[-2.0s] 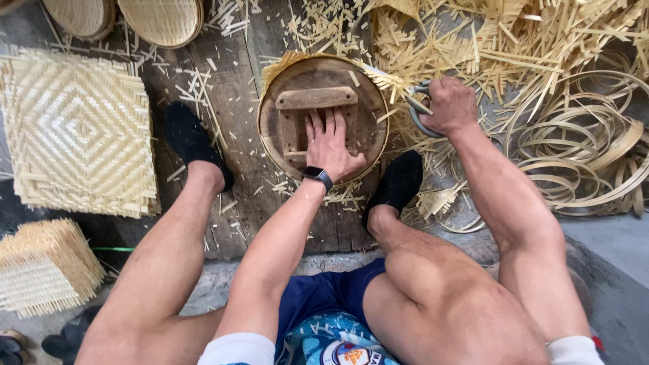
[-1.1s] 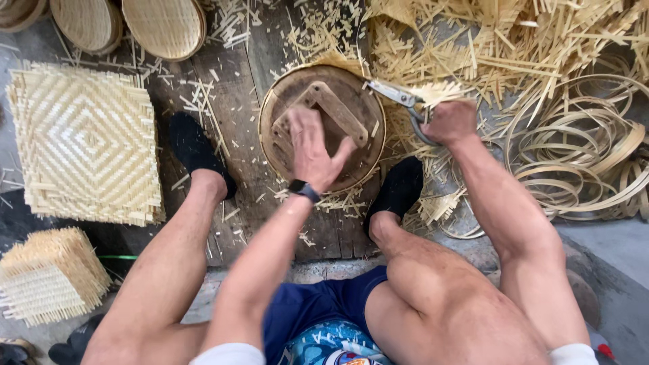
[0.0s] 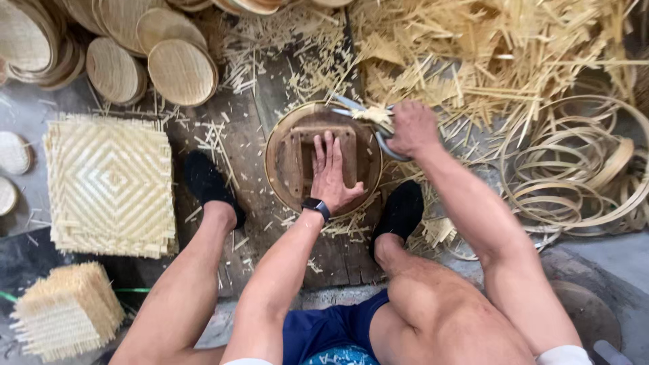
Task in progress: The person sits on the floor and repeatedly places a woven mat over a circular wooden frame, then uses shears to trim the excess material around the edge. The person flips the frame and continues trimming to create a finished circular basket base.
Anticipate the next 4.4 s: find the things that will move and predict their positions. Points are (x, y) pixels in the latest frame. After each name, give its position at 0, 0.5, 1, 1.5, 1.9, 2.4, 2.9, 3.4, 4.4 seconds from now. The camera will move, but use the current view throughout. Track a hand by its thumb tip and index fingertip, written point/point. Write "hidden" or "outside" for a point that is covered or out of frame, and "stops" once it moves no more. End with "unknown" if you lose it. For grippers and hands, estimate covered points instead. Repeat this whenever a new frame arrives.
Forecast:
large metal shears: (377, 124) (372, 120) (446, 96) (440, 102) stops
round wooden mold with square handle: (323, 160) (320, 157) (319, 153) (318, 160) (318, 158) (319, 161) (325, 164) (325, 144) (327, 147)
round woven bamboo tray: (323, 160) (320, 156) (319, 152) (319, 158) (318, 156) (318, 160) (324, 164) (324, 145) (327, 147)
left hand: (359, 187)/(334, 136) (347, 194)/(342, 142) (340, 170)/(344, 153) (340, 105)/(332, 100) (296, 87)/(288, 106) (273, 124)/(270, 125) (267, 179)/(272, 187) (315, 203)/(313, 204) (269, 133)/(269, 142)
right hand: (388, 136)/(403, 117) (383, 127)/(402, 113) (438, 126)/(465, 110) (371, 151)/(375, 150) (367, 153)/(377, 127) (382, 157)/(387, 150) (377, 176)/(379, 167) (378, 169)/(381, 165) (301, 160)/(307, 138)

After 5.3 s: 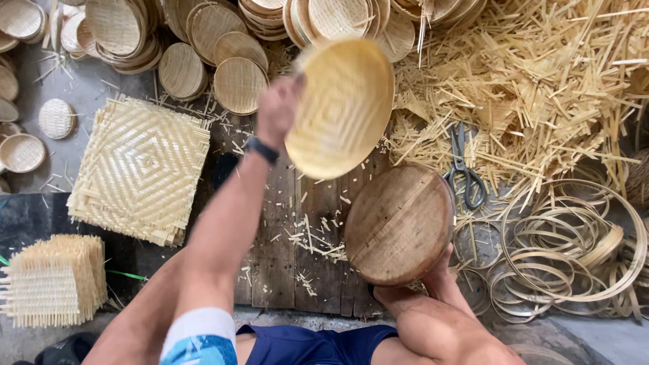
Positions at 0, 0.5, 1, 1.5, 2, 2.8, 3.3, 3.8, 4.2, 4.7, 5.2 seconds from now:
round wooden mold with square handle: (399, 224) (391, 210) (356, 185) (308, 151) (308, 151) (308, 151) (308, 151) (308, 151) (308, 151) (308, 151) hidden
square woven bamboo mat: (142, 167) (142, 167) (139, 170) (112, 112) (352, 177) (355, 175) (367, 168) (358, 164) (354, 164) (371, 162) (353, 162)
left hand: (297, 75)/(307, 81) (307, 115)/(289, 90) (206, 198)/(170, 183) (111, 152)/(112, 154) (337, 237)/(345, 225) (300, 184)/(294, 184) (320, 191)/(317, 196) (297, 182)/(294, 177) (300, 180)/(294, 174) (348, 211)/(345, 205) (300, 178)/(288, 167)
right hand: (446, 234)/(418, 211) (432, 206)/(407, 189) (428, 202)/(406, 188) (390, 211)/(386, 212) (430, 182)/(417, 183) (362, 213)/(364, 180) (362, 210)/(361, 181) (359, 207)/(358, 179) (358, 207)/(356, 178) (359, 206)/(355, 176) (429, 194)/(443, 175)

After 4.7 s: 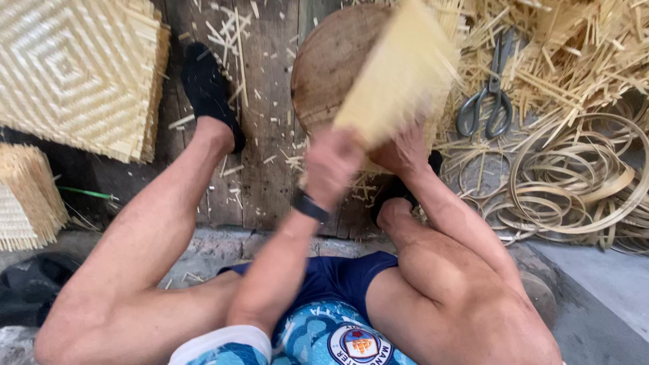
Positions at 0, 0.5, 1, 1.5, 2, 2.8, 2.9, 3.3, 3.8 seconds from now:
square woven bamboo mat: (396, 76) (365, 69) (357, 83) stops
thin bamboo hoop: (580, 175) (580, 175) (592, 180) (627, 183) (610, 169) (470, 110) (455, 112) (372, 89) (358, 90)
left hand: (357, 142)/(353, 134) (290, 86)/(273, 68) (262, 69)/(229, 42) (278, 62)/(247, 36) (277, 69)/(258, 49) (287, 78)/(329, 103) (277, 79)/(307, 112) (234, 96)/(258, 99) (284, 87)/(278, 80)
right hand: (365, 129)/(367, 91) (457, 121)/(483, 99) (536, 203)/(542, 203) (579, 215)/(594, 215) (563, 195)/(550, 201) unknown

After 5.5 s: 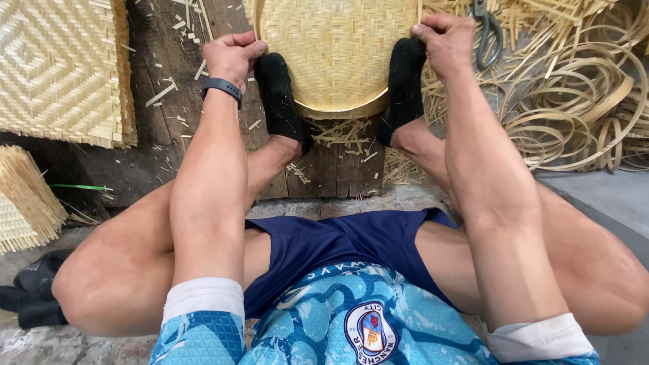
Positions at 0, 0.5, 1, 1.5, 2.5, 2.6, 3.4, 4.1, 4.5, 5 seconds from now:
large metal shears: (483, 22) (483, 22) (483, 22) (483, 22) (483, 22) (483, 22) (483, 22) (483, 22) (483, 22) (465, 28)
round wooden mold with square handle: hidden hidden hidden hidden hidden hidden outside (338, 32) (348, 38) (346, 30)
square woven bamboo mat: (338, 39) (362, 22) (343, 11) (343, 19) (341, 31) (341, 31) (358, 26) (338, 29) (346, 31) (349, 25)
thin bamboo hoop: (338, 35) (361, 27) (343, 19) (343, 23) (341, 33) (341, 33) (358, 26) (338, 33) (347, 39) (346, 31)
right hand: (415, 28)/(418, 16) (322, 95)/(316, 45) outside outside (557, 16)/(570, 18) (519, 58)/(529, 59) outside (360, 34)/outside (402, 38)/(408, 15) (445, 72)/(456, 60)

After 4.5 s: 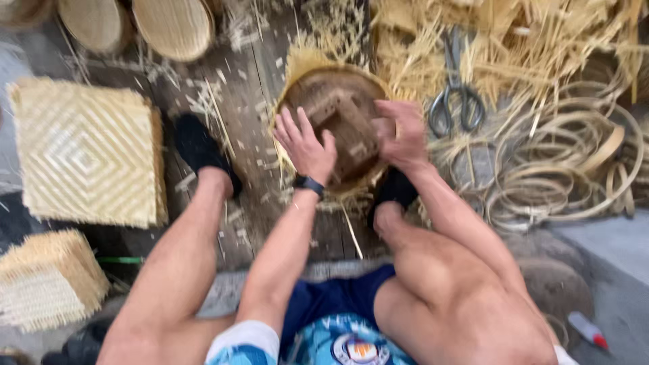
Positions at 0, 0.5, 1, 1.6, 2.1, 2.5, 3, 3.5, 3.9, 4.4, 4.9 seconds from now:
large metal shears: (453, 83) (450, 96) (401, 103) (412, 108) (414, 112) (401, 105) (407, 107) (403, 108) (397, 107) (389, 112) (387, 104)
round wooden mold with square handle: (335, 130) (333, 122) (328, 127) (328, 133) (328, 131) (325, 133) (326, 131) (328, 135) (324, 139) (321, 139) (321, 135)
square woven bamboo mat: (333, 124) (336, 117) (328, 123) (328, 132) (328, 131) (325, 133) (325, 131) (328, 135) (322, 138) stops
thin bamboo hoop: (335, 130) (334, 122) (328, 126) (328, 132) (328, 131) (325, 133) (325, 131) (328, 135) (324, 139) (321, 139) (320, 135)
left hand: (328, 136)/(301, 110) (372, 136)/(345, 94) (369, 140)/(345, 96) (357, 162)/(360, 116) (334, 178)/(359, 138) (336, 176)/(355, 137) (353, 165)/(342, 122) (342, 179)/(347, 134) (341, 179)/(349, 144) (365, 147)/(321, 115) (360, 155)/(330, 113)
right hand: (383, 125)/(384, 108) (437, 136)/(447, 124) (405, 125)/(426, 112) (424, 121)/(434, 113) (422, 122)/(432, 112) (419, 118)/(427, 106) (418, 125)/(425, 119) (416, 116)/(431, 112) (412, 113)/(421, 109) (404, 119)/(416, 118) (397, 107)/(414, 108)

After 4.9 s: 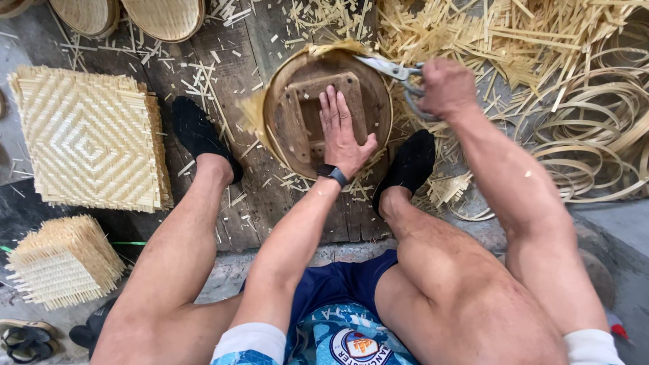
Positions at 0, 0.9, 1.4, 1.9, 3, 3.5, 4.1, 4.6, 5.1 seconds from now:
large metal shears: (403, 74) (412, 105) (422, 100) (419, 79) (390, 67) (395, 72) (411, 73) (409, 72) (395, 71)
round wooden mold with square handle: (328, 114) (332, 110) (334, 109) (336, 108) (329, 111) (334, 116) (334, 116) (331, 118) (333, 125)
square woven bamboo mat: (326, 114) (330, 110) (332, 109) (334, 108) (330, 109) (334, 116) (334, 116) (331, 118) (333, 125)
thin bamboo hoop: (328, 114) (332, 110) (334, 109) (336, 108) (329, 111) (334, 116) (334, 116) (331, 118) (333, 125)
left hand: (371, 134)/(336, 90) (377, 114)/(336, 83) (378, 120)/(339, 82) (366, 147)/(362, 97) (382, 126)/(345, 98) (371, 151)/(352, 109) (346, 172)/(356, 126) (327, 172)/(352, 138) (320, 176)/(349, 154)
right hand: (413, 78)/(432, 79) (419, 129)/(438, 116) (424, 119)/(449, 104) (431, 91)/(453, 82) (405, 85)/(428, 68) (413, 81)/(430, 70) (434, 73)/(445, 76) (430, 76)/(442, 75) (416, 81)/(429, 75)

